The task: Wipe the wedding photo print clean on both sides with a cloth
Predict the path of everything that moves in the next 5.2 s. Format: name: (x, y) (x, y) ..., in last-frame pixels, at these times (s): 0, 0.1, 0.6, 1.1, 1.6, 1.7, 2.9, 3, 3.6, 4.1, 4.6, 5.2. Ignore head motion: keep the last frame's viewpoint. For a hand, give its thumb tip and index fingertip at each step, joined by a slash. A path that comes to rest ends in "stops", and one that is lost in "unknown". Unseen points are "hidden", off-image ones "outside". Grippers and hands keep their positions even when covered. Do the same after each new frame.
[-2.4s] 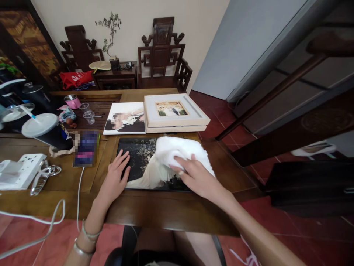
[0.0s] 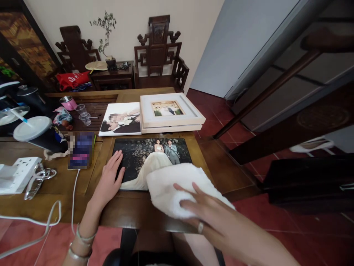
white folded cloth: (183, 191) (179, 171) (176, 152) (171, 174) (163, 160) (164, 184) (182, 165) (178, 158) (169, 181) (146, 146) (169, 151) (172, 196)
left hand: (124, 168)/(125, 154) (124, 168)/(125, 154) (124, 168)/(125, 154) (124, 168)/(125, 154) (124, 169)/(125, 154) (124, 169)/(125, 154) (123, 169)/(125, 154) (124, 169)/(125, 154) (123, 167)/(122, 155) (123, 169)/(125, 157) (122, 170)/(124, 159) (123, 172)/(125, 162)
right hand: (197, 218)/(177, 215) (188, 191)/(173, 190) (173, 168)/(164, 167) (171, 197)/(158, 194) (158, 180)/(146, 175) (162, 209)/(146, 204) (180, 183)/(168, 180) (169, 173)/(160, 168) (170, 206)/(161, 208) (134, 155)/(127, 151) (158, 154)/(152, 151) (171, 227)/(156, 221)

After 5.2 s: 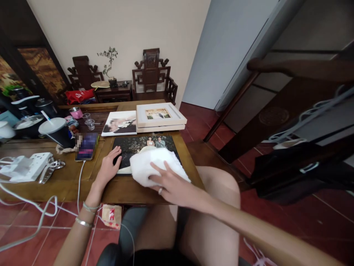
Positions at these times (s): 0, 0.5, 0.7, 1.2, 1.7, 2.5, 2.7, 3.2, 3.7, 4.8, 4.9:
white folded cloth: (157, 167) (165, 149) (164, 161) (156, 136) (153, 150) (159, 149) (168, 139) (162, 157) (168, 159) (158, 159) (157, 144)
right hand: (156, 187)/(146, 187) (161, 161)/(156, 162) (164, 178)/(156, 179) (158, 148)/(151, 150) (150, 166)/(141, 163) (156, 166)/(149, 163) (163, 150)/(158, 149) (159, 174)/(153, 170) (162, 178)/(159, 175) (154, 177)/(148, 172) (152, 157)/(148, 154)

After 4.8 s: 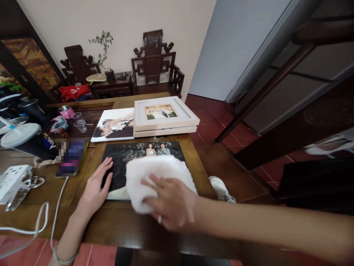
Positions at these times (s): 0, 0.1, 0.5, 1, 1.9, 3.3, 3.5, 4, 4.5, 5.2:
white folded cloth: (158, 183) (158, 160) (150, 170) (144, 149) (130, 162) (172, 163) (173, 201) (169, 150) (165, 164) (167, 181)
left hand: (112, 174)/(114, 164) (112, 174)/(114, 165) (111, 175)/(114, 165) (111, 175)/(114, 166) (92, 171)/(98, 155) (115, 177)/(118, 165) (116, 177)/(118, 165) (115, 182)/(117, 165) stops
right hand: (153, 215)/(144, 204) (150, 180)/(144, 174) (142, 201)/(135, 192) (132, 161)/(131, 158) (118, 183)/(113, 178) (168, 188)/(161, 187) (170, 241)/(164, 241) (167, 169)/(159, 167) (170, 189)/(152, 182) (181, 215)/(158, 212)

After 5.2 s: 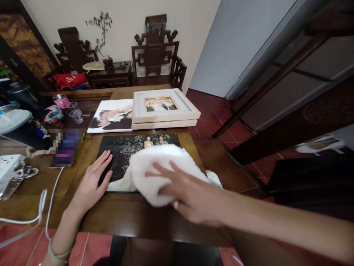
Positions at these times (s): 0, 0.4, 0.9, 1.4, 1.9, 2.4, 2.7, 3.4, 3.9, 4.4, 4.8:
white folded cloth: (165, 173) (168, 145) (162, 160) (175, 170) (162, 139) (165, 192) (150, 148) (140, 172) (137, 175) (135, 143) (138, 185)
right hand: (177, 205)/(155, 203) (172, 166)/(153, 163) (169, 198)/(146, 193) (180, 208)/(163, 201) (162, 151)/(150, 148) (165, 243)/(147, 225) (144, 164)/(130, 160) (131, 200)/(119, 194) (122, 214)/(119, 202) (124, 165)/(119, 156) (131, 221)/(121, 211)

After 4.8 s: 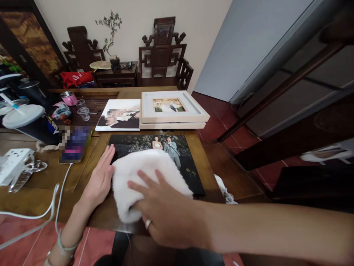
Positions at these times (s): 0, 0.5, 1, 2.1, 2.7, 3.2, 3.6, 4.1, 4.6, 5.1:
white folded cloth: (149, 183) (128, 138) (175, 140) (190, 195) (182, 145) (175, 158) (172, 161) (161, 144) (165, 199) (150, 145)
left hand: (113, 166)/(116, 148) (119, 168)/(121, 157) (120, 168)/(122, 154) stops
right hand: (144, 218)/(132, 208) (122, 151)/(111, 152) (174, 157)/(160, 152) (197, 239)/(177, 230) (181, 169)/(167, 163) (178, 182)/(160, 177) (168, 196)/(157, 186) (159, 163)/(144, 158) (158, 254)/(144, 229) (141, 169)/(133, 160)

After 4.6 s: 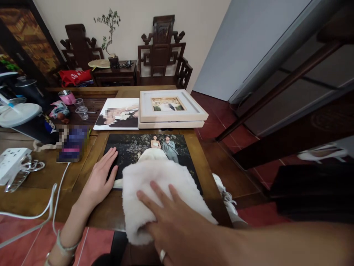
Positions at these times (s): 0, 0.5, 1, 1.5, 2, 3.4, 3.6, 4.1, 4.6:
white folded cloth: (163, 198) (149, 144) (147, 164) (136, 180) (136, 136) (174, 138) (180, 146) (172, 151) (186, 202)
left hand: (118, 167)/(119, 152) (117, 167)/(120, 152) (117, 167)/(120, 152) (96, 162)/(104, 144) (118, 168)/(120, 153) stops
right hand: (156, 253)/(141, 228) (139, 169)/(132, 159) (139, 184)/(135, 185) (127, 220)/(121, 209) (130, 149)/(125, 153) (176, 154)/(163, 152) (177, 172)/(165, 165) (177, 168)/(162, 166) (196, 252)/(176, 241)

